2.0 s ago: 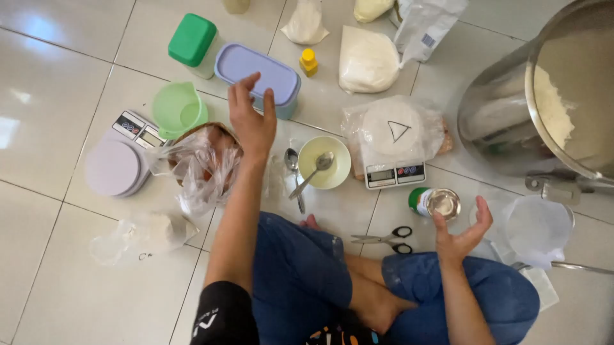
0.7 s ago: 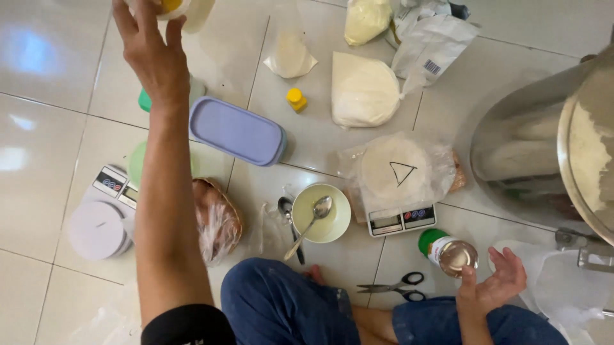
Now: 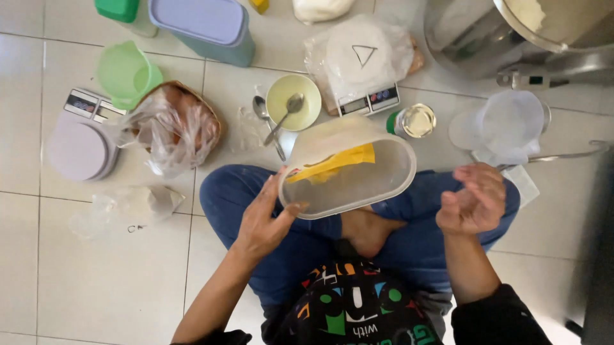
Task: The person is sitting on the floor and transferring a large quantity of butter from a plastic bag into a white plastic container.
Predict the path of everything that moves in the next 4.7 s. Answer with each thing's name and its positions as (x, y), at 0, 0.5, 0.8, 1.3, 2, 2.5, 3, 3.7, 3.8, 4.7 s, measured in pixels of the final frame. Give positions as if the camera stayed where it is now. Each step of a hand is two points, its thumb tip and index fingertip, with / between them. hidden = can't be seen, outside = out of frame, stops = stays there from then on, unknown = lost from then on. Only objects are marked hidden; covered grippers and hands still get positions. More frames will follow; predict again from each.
translucent white oval plastic container: (347, 171) (347, 196) (357, 187) stops
yellow Palmia margarine packet: (334, 163) (342, 184) (383, 179) (421, 245) (364, 215) (367, 223) stops
small butter-smeared plastic bag: hidden hidden (330, 187) (350, 167) (300, 167) (304, 163) (320, 164) (327, 156) (327, 155) (334, 181)
large plastic bag of butter: (233, 20) (311, 130) (345, 176) (345, 176) (345, 176) (358, 172) (369, 168) (375, 164) (376, 163) (411, 191)
left hand: (299, 208)/(286, 172) (322, 212)/(323, 210) (324, 224)/(316, 198) (338, 171)/(339, 169) (290, 182)/(286, 155) (291, 178)/(290, 154) (305, 178)/(302, 164) (314, 170)/(311, 158) (314, 171)/(310, 160) (323, 201)/(324, 178)
right hand: (449, 193)/(471, 186) (368, 181)/(368, 181) (414, 185)/(417, 183) (442, 246)/(443, 236) (390, 230)/(389, 215) (348, 177)/(338, 174) (354, 174)/(333, 169) (354, 169)/(314, 173) (354, 169)/(313, 175) (466, 204)/(431, 187)

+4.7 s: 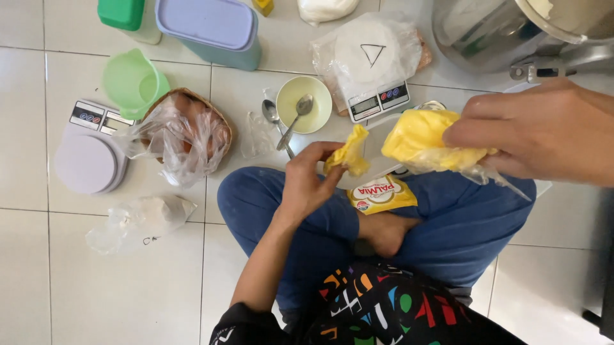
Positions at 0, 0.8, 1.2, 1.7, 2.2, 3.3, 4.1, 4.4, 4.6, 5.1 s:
small butter-smeared plastic bag: (349, 152) hidden hidden (364, 152) stops
large plastic bag of butter: (434, 142) (400, 148) (375, 127) outside (370, 44) (360, 56) (357, 59) (364, 41) (378, 41) (379, 52)
left hand: (340, 170)/(340, 145) (377, 171)/(373, 142) (358, 149)/(339, 121) outside (353, 56)/(333, 44) (342, 68)/(313, 61) (348, 74)/(324, 75) (353, 63)/(329, 59) (352, 61)/(331, 48) (316, 124)/(307, 75)
right hand: (490, 152)/(453, 136) (453, 177)/(429, 101) (388, 193)/(398, 126) (437, 43)/(436, 2) (390, 54)/(393, 40) (385, 54)/(397, 54) (376, 57)/(378, 58) (387, 41)/(389, 33) (399, 44)/(400, 36) (401, 59)/(405, 42)

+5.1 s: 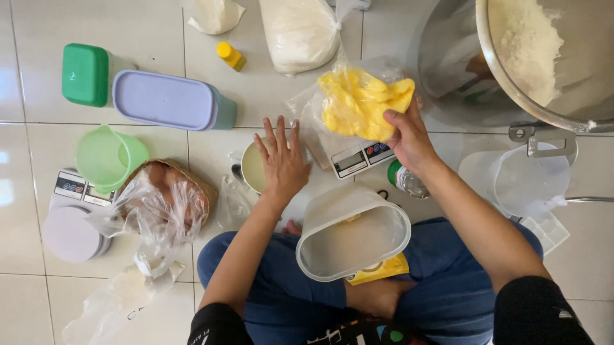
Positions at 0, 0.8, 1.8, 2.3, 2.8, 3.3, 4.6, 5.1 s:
large plastic bag of butter: (365, 103) (345, 110) (344, 111) (343, 110) (345, 112) stops
left hand: (308, 168)/(294, 123) (343, 136)/(314, 117) (341, 135)/(314, 118) (331, 131)/(299, 117) (337, 131)/(313, 122) (344, 136)/(322, 124) (336, 137)/(311, 128) (337, 135)/(312, 128)
right hand: (389, 111)/(396, 86) (364, 110)/(370, 108) (362, 112)/(367, 111) (375, 101)/(389, 97) (360, 107)/(371, 95) (371, 109)/(381, 98) (374, 103)/(389, 96) (375, 102)/(388, 95)

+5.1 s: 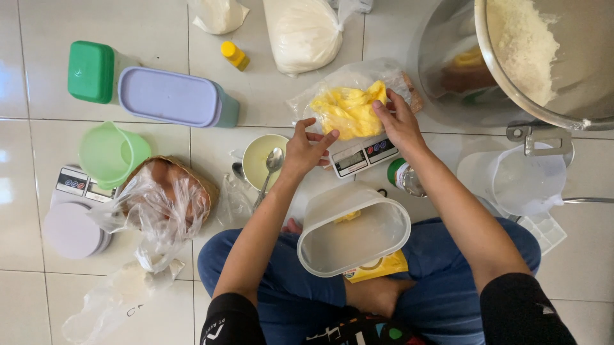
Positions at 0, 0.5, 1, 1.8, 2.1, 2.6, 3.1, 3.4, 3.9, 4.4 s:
small butter-smeared plastic bag: (348, 217) (348, 217) (348, 217) (348, 217) (345, 192) (341, 170) (349, 167) (343, 184) (368, 200) (355, 215)
large plastic bag of butter: (348, 110) (349, 110) (353, 105) (338, 177) (265, 225) (191, 222) (216, 138) (219, 131) (189, 238) (258, 326)
left hand: (337, 131)/(312, 125) (339, 131)/(318, 125) (341, 130)/(324, 118) (303, 181)/(305, 144) (227, 228)/(246, 194) (167, 230)/(176, 204) (198, 131)/(207, 131) (200, 123)/(204, 123) (160, 229)/(182, 213) (240, 310)/(237, 287)
right hand: (375, 99)/(387, 92) (372, 101)/(381, 95) (379, 104)/(382, 93) (373, 211)/(375, 173) (362, 238)/(348, 228) (341, 191)/(342, 176) (351, 186)/(362, 179) (346, 199)/(361, 191) (389, 220)/(383, 207) (376, 234)/(367, 201)

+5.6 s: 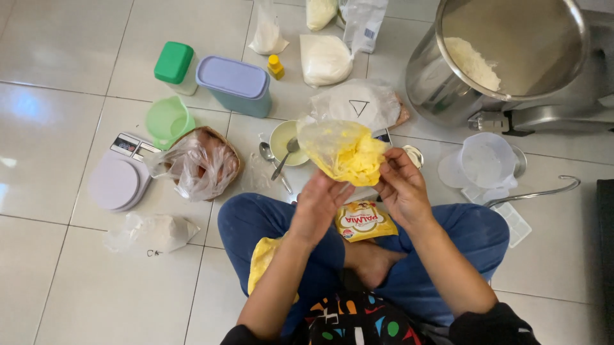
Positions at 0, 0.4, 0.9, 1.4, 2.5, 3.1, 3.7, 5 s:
small butter-smeared plastic bag: (345, 153) (346, 161) (352, 173) (353, 174) (327, 171) (327, 178) (344, 151) (353, 125)
left hand: (320, 179)/(332, 160) (333, 179)/(337, 164) (303, 166)/(337, 157) (308, 170)/(346, 160) (266, 170)/(292, 144) (256, 201)/(295, 162) (297, 127)/(315, 130) (318, 112)/(321, 109)
right hand: (387, 165)/(386, 155) (368, 171)/(376, 160) (404, 153)/(399, 149) (375, 179)/(381, 161) (412, 184)/(396, 158) (371, 168)/(375, 167) (364, 144)/(367, 135) (388, 114)/(391, 115)

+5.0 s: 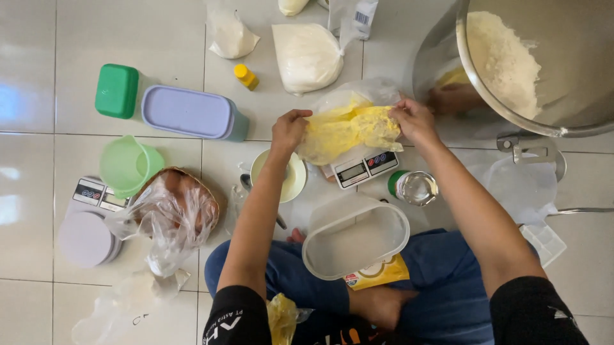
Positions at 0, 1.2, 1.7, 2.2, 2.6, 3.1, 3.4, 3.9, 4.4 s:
large plastic bag of butter: (282, 318) (282, 318) (282, 318) (282, 318) (272, 313) (272, 313) (270, 301) (321, 268) (335, 269)
left hand: (305, 121)/(309, 115) (293, 136)/(285, 117) (292, 131)/(273, 111) (216, 288)/(210, 254) outside/(237, 324) (265, 341)/(243, 304) (253, 332)/(241, 297) (283, 327)/(268, 296) (295, 321)/(296, 329)
right hand: (391, 112)/(394, 111) (400, 138)/(411, 107) (406, 133)/(397, 122) (387, 237)/(397, 214) (296, 309)/(285, 291) (289, 306)/(278, 294) (295, 318)/(298, 276) (321, 313)/(328, 277) (333, 306)/(344, 277)

